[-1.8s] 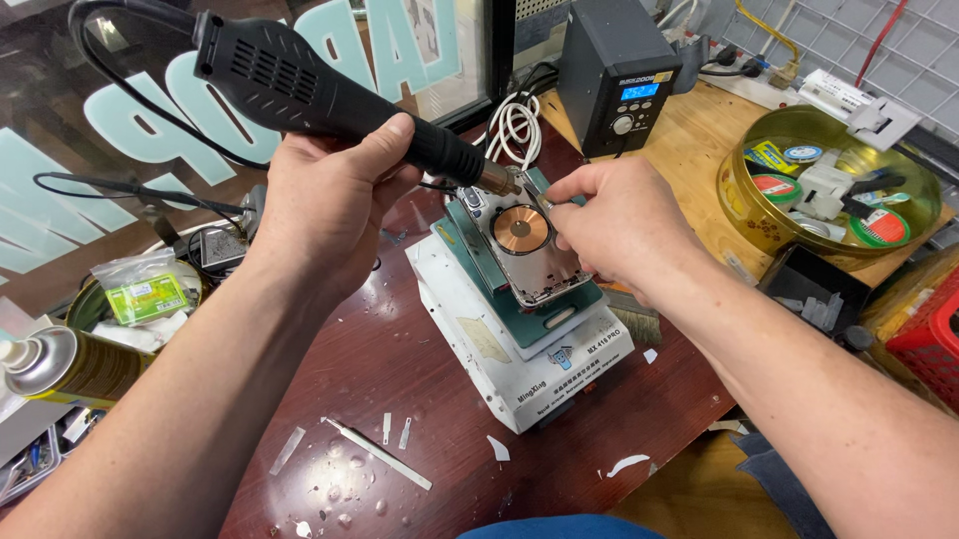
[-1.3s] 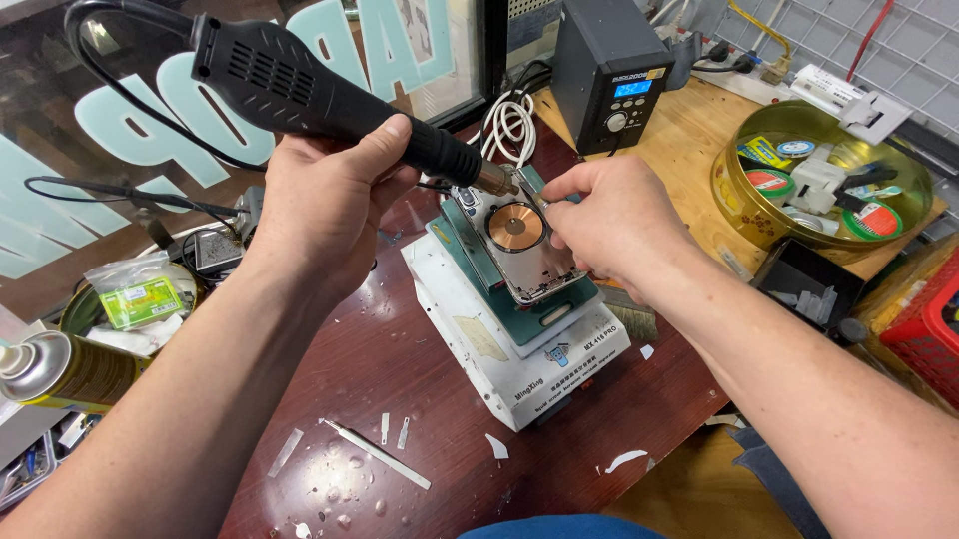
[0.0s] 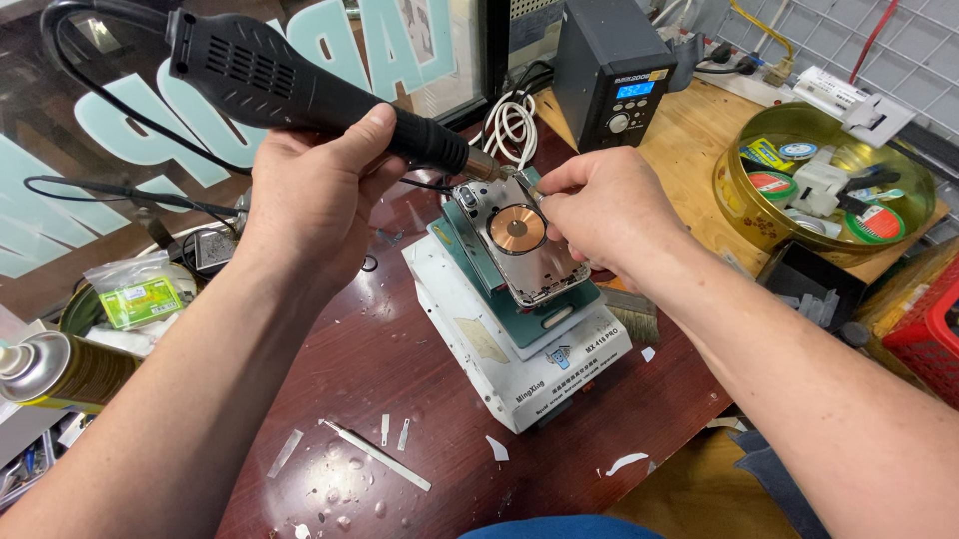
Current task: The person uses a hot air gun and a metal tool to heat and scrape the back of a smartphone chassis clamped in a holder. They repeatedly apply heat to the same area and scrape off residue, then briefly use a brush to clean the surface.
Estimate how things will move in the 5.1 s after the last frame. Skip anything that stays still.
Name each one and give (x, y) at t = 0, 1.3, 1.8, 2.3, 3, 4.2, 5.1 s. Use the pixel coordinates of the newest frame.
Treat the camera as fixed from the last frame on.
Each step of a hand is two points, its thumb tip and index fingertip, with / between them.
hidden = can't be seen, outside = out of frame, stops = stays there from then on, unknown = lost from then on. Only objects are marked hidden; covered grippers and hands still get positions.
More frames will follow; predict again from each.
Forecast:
black hot air gun: (327, 99) (329, 94) (319, 92) (287, 114) (325, 148) (310, 130) (294, 150)
metal scraper knife: (532, 192) (527, 177) (528, 172) (561, 166) (548, 161) (532, 156) (520, 104)
left hand: (381, 110)/(382, 113) (383, 103)/(380, 102) (375, 96)/(372, 94) (341, 102)/(341, 114) (361, 130)/(371, 138) (351, 119)/(349, 125) (329, 135)/(328, 142)
right hand: (547, 211)/(536, 194) (548, 200)/(531, 182) (550, 180)/(537, 167) (585, 170)/(570, 166) (576, 162)/(556, 163) (560, 144)/(537, 143) (514, 148)/(498, 140)

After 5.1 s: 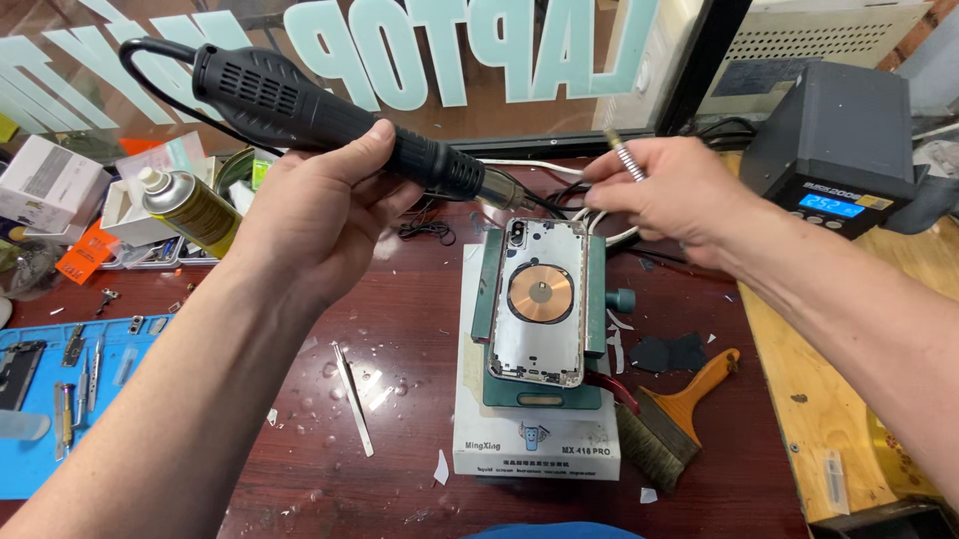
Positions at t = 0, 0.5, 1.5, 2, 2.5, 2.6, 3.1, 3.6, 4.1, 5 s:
black hot air gun: (345, 127) (353, 126) (381, 119) (378, 116) (354, 113) (357, 114) (358, 115) (349, 116) (346, 123) (273, 177)
metal scraper knife: (629, 162) (605, 229) (593, 223) (588, 220) (594, 219) (594, 220) (582, 222) (572, 220) (567, 220) (694, 288)
left hand: (381, 126)/(383, 130) (388, 122)/(400, 133) (416, 124)/(420, 133) (415, 121)/(421, 132) (389, 116)/(393, 121) (390, 118)/(393, 121) (394, 118)/(400, 119) (384, 121)/(388, 123) (379, 128)/(384, 128) (301, 180)/(297, 177)
right hand: (596, 204)/(590, 187) (625, 238)/(606, 221) (619, 222)/(603, 215) (606, 222)/(592, 212) (619, 218)/(597, 209) (615, 220)/(596, 211) (600, 226)/(580, 211) (589, 222)/(575, 208) (588, 222)/(575, 210) (655, 302)/(712, 308)

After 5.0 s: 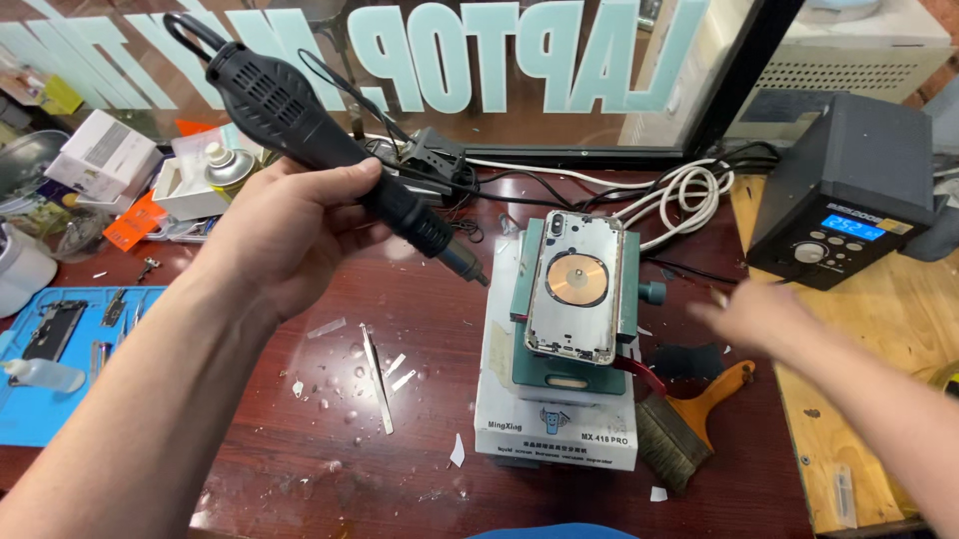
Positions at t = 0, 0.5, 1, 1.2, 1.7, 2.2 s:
black hot air gun: (342, 157) (350, 130) (381, 123) (374, 115) (336, 145) (357, 174)
metal scraper knife: (721, 299) (748, 372) (760, 151) hidden hidden hidden
orange-handled paintbrush: (691, 418) (685, 420) (614, 218) (519, 120) (528, 138) (529, 218)
left hand: (366, 161)/(361, 159) (371, 127)/(385, 140) (399, 123)/(397, 135) (396, 120)/(395, 134) (348, 164)/(350, 148) (371, 198)/(373, 184)
right hand: (680, 311)/(737, 321) (702, 391)/(753, 397) (732, 189)/(749, 202) (677, 103)/(701, 113) (681, 121)/(709, 128) (691, 164)/(712, 172)

